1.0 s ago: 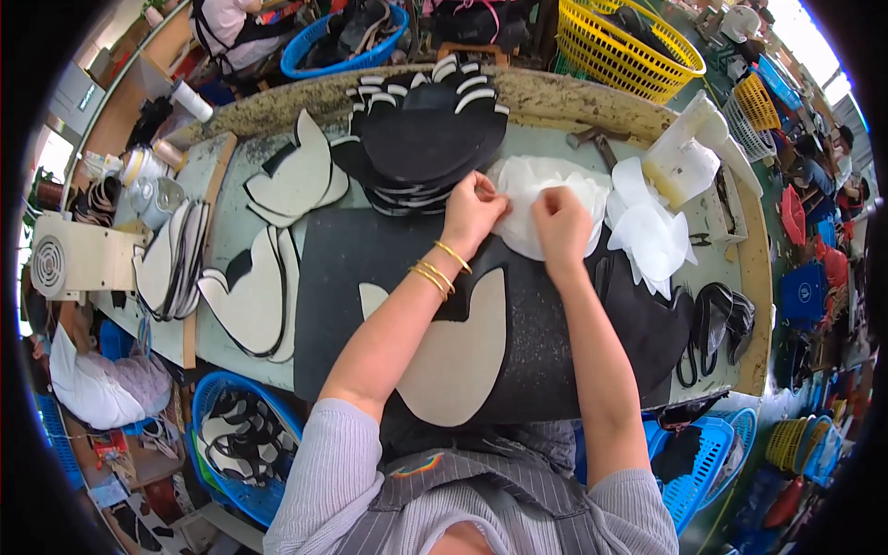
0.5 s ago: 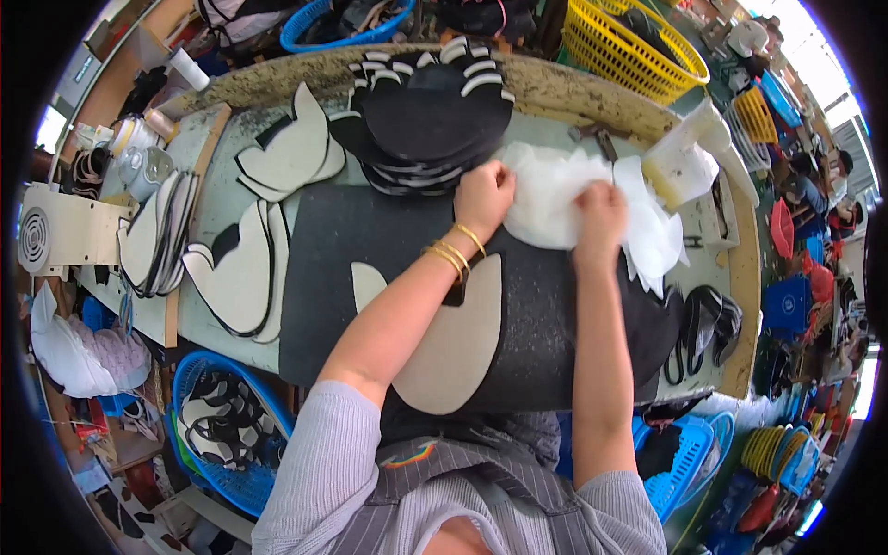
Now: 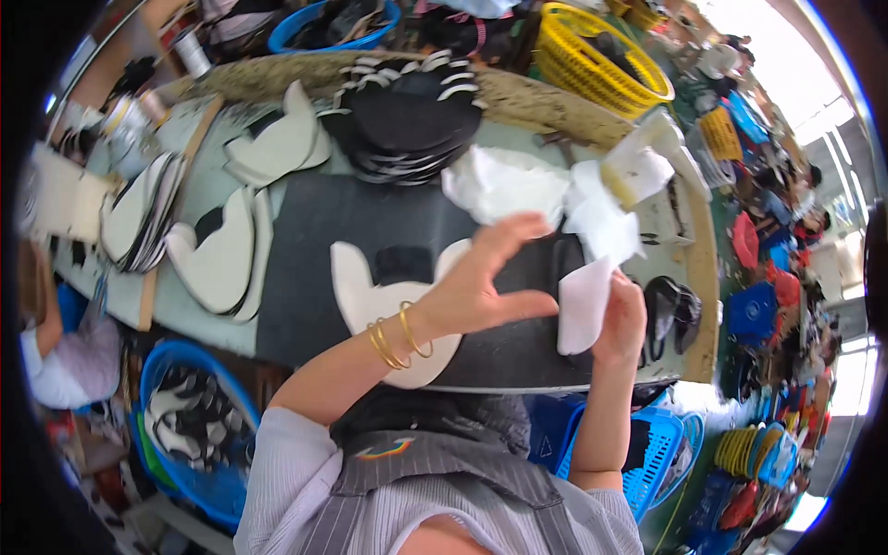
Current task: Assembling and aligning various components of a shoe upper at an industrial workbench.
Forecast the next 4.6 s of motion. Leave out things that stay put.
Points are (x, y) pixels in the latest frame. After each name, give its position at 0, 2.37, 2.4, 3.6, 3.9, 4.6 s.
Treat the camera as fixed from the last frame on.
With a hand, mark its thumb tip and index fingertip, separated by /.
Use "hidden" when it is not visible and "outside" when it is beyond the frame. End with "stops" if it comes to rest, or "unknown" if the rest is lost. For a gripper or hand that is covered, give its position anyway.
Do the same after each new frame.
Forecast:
black fabric lining piece: (608, 292) (608, 292) (608, 292) (608, 292) (615, 317) (597, 309)
left hand: (547, 299)/(545, 242) (522, 298)/(520, 263) (524, 276)/(519, 243) (379, 347)/(382, 322) (504, 367)/(512, 344) (528, 293)/(536, 284)
right hand: (620, 279)/(596, 258) (595, 243)/(593, 232) (578, 250)/(574, 236) (570, 326)/(580, 316) (559, 371)/(572, 354) (544, 311)/(560, 287)

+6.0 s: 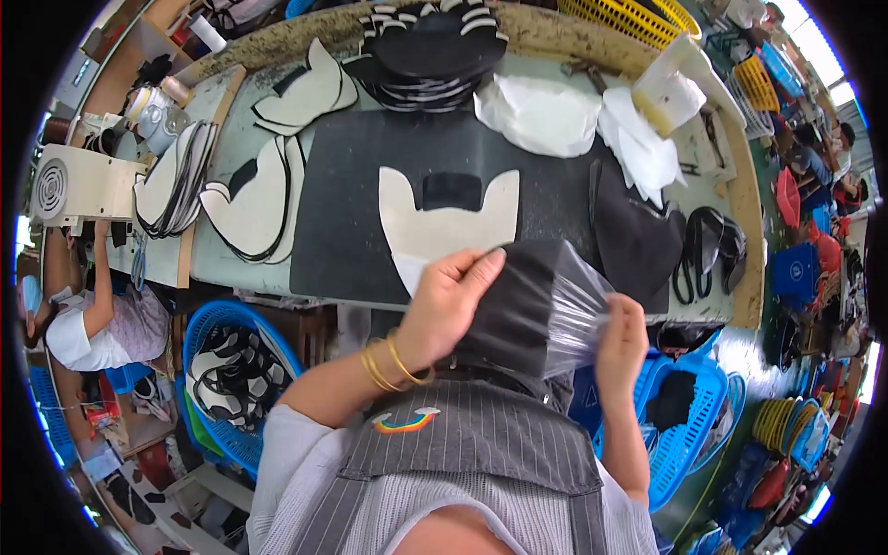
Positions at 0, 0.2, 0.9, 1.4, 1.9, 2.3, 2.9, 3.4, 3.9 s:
cream U-shaped shoe upper: (253, 211) (253, 211) (253, 211) (253, 211) (253, 211) (253, 211) (253, 211) (254, 210) (141, 113)
black fabric lining piece: (511, 308) (471, 313) (477, 309) (462, 263) (462, 265) (462, 254) (473, 241) stops
clear plastic backing film: (574, 312) (592, 385) hidden hidden hidden hidden hidden hidden hidden
left hand: (500, 256)/(508, 276) (494, 246)/(497, 264) (413, 263)/(461, 273) (411, 231)/(404, 211) (404, 226)/(384, 191) (469, 323)/(471, 284) (413, 226)/(406, 190) (290, 246)/(277, 234) (186, 189)/(187, 152)
right hand: (615, 307)/(606, 301) (621, 406)/(626, 411) (559, 281)/(508, 275) (505, 253)/(506, 238) (503, 243)/(506, 240) (521, 218)/(523, 216) (428, 298)/(412, 250) (455, 297)/(439, 274) (393, 263)/(389, 247)

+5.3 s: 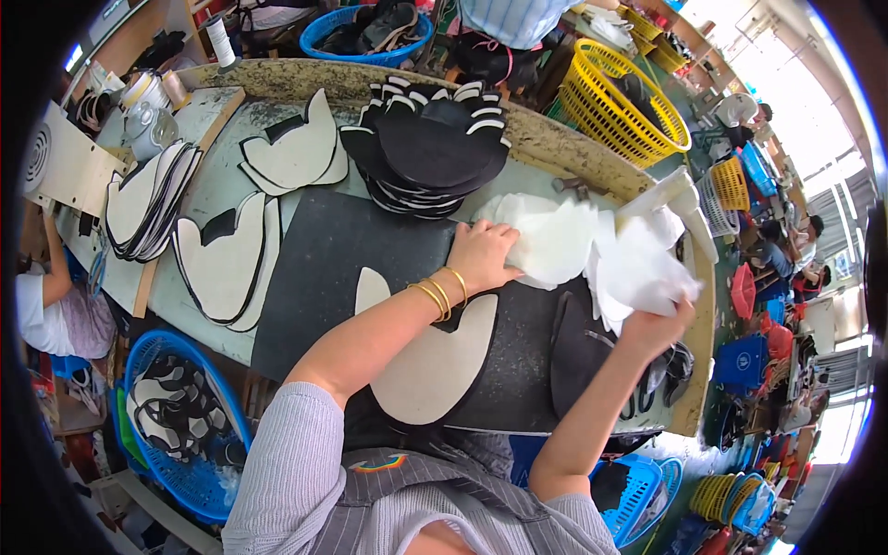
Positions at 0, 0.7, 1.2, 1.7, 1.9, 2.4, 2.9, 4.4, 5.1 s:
thin translucent white sheet: (647, 272) (526, 327) (561, 317) (571, 328) (509, 369) (464, 526) (456, 533) (428, 413) (423, 404)
white crescent toe stiffener: hidden hidden (571, 292) (508, 203) stops
left hand: (518, 276)/(514, 239) (523, 280)/(529, 279) (544, 342)/(556, 339) (587, 325)/(601, 289) (507, 362)/(514, 352) (436, 525)/(438, 533) (432, 516)/(431, 523) (424, 387)/(427, 371) (380, 373)/(367, 356)
right hand: (686, 291)/(680, 281) (574, 306)/(567, 302) (592, 277)/(582, 277) (569, 314)/(579, 322) (530, 366)/(505, 339) (525, 410)/(475, 446) (441, 462)/(437, 479) (432, 411)/(425, 382) (462, 401)/(458, 396)

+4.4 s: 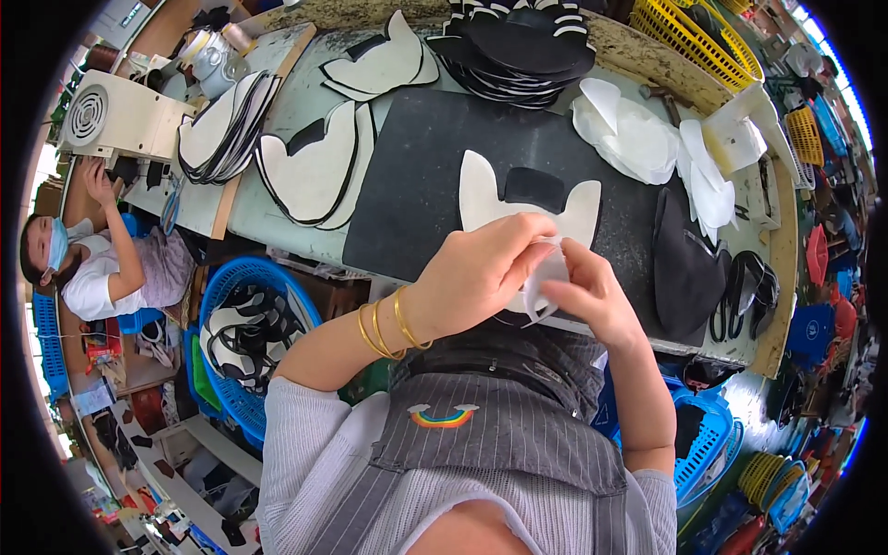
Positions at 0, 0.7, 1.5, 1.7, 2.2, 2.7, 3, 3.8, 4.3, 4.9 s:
black fabric lining piece: (687, 277) (687, 277) (687, 277) (687, 277) (687, 277) (687, 277) (687, 277) (687, 277) (687, 277) (649, 191)
thin translucent white sheet: (542, 280) (530, 285) (523, 273) (516, 280) hidden hidden hidden hidden hidden hidden
white crescent toe stiffener: hidden hidden hidden (704, 158) (696, 150) (761, 118) (587, 216) (508, 269) stops
left hand: (540, 250)/(545, 228) (486, 251)/(472, 234) (519, 344)/(535, 284) (531, 346)/(543, 293) (679, 196)/(681, 182) (708, 201)/(692, 172) (570, 182)/(577, 178) (496, 261)/(497, 226) (653, 329)/(675, 310) (602, 168)/(601, 165)
right hand: (543, 285)/(534, 259) (568, 289)/(563, 286) (559, 270)/(573, 269) (654, 247)/(664, 255) (699, 174)/(701, 177) (770, 178)/(767, 165) (642, 254)/(634, 236) (659, 292)/(670, 277) (665, 328)/(672, 311) (685, 278)/(698, 266)

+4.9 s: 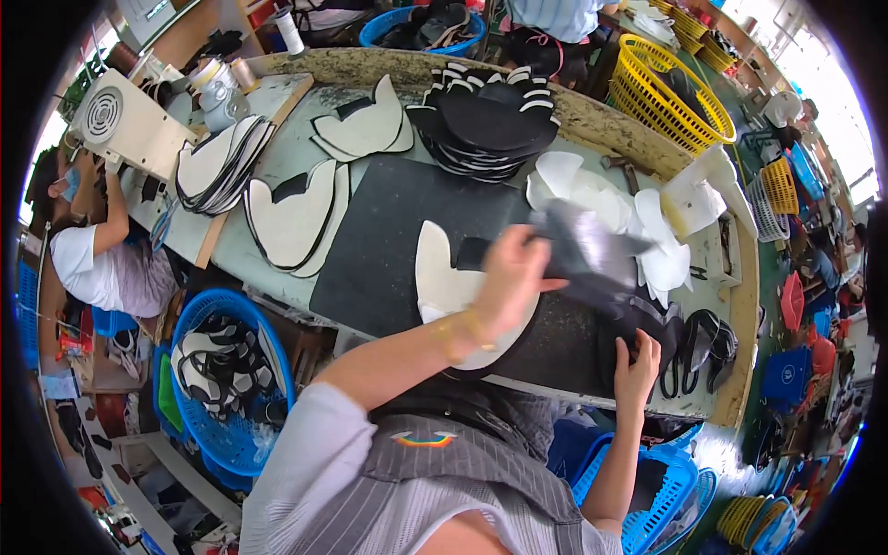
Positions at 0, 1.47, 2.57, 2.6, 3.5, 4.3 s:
black fabric lining piece: (588, 258) (494, 325) (486, 369) (485, 366) (478, 318) (476, 312)
clear plastic backing film: (591, 241) (517, 314) hidden hidden hidden hidden
left hand: (544, 238)/(546, 234) (492, 312)/(491, 319) (447, 347)/(463, 352) (444, 334)/(460, 330) (440, 280)/(430, 253) (468, 378)/(472, 344)
right hand: (631, 338)/(644, 326) (519, 313)/(525, 318) (555, 351)/(520, 331) (551, 352)/(520, 333) (518, 314)/(528, 326) (544, 286)/(558, 278)

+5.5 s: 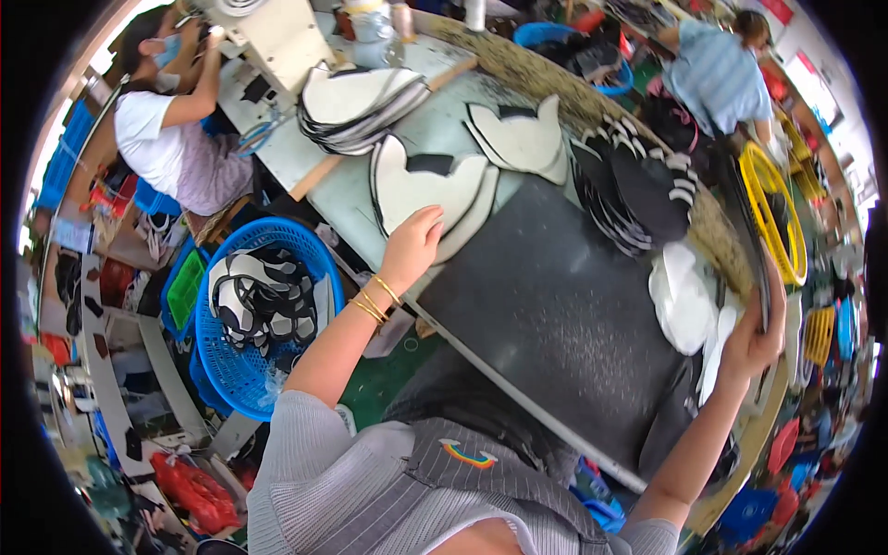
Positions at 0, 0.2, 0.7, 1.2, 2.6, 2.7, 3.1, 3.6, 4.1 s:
cream U-shaped shoe upper: (425, 191) (425, 191) (442, 183) (585, 297) (592, 370) stops
black fabric lining piece: (752, 243) (660, 196) stops
thin translucent white sheet: hidden hidden hidden hidden (699, 306) (692, 300) (655, 330) (648, 315) (591, 375)
left hand: (444, 230)/(439, 214) (435, 241)/(431, 217) (419, 217)/(416, 209) (567, 371)/(589, 352) (691, 286)/(692, 289) (678, 304)/(680, 306) (646, 336)/(649, 336) (639, 323)/(626, 324) (620, 368)/(610, 344)
right hand: (754, 291)/(766, 253) (658, 228)/(666, 205) (458, 237)/(460, 232) (621, 298)/(617, 288) (696, 316)/(709, 307) (682, 318)/(696, 306) (658, 344)/(669, 333) (668, 324)/(666, 321) (595, 376)/(598, 359)

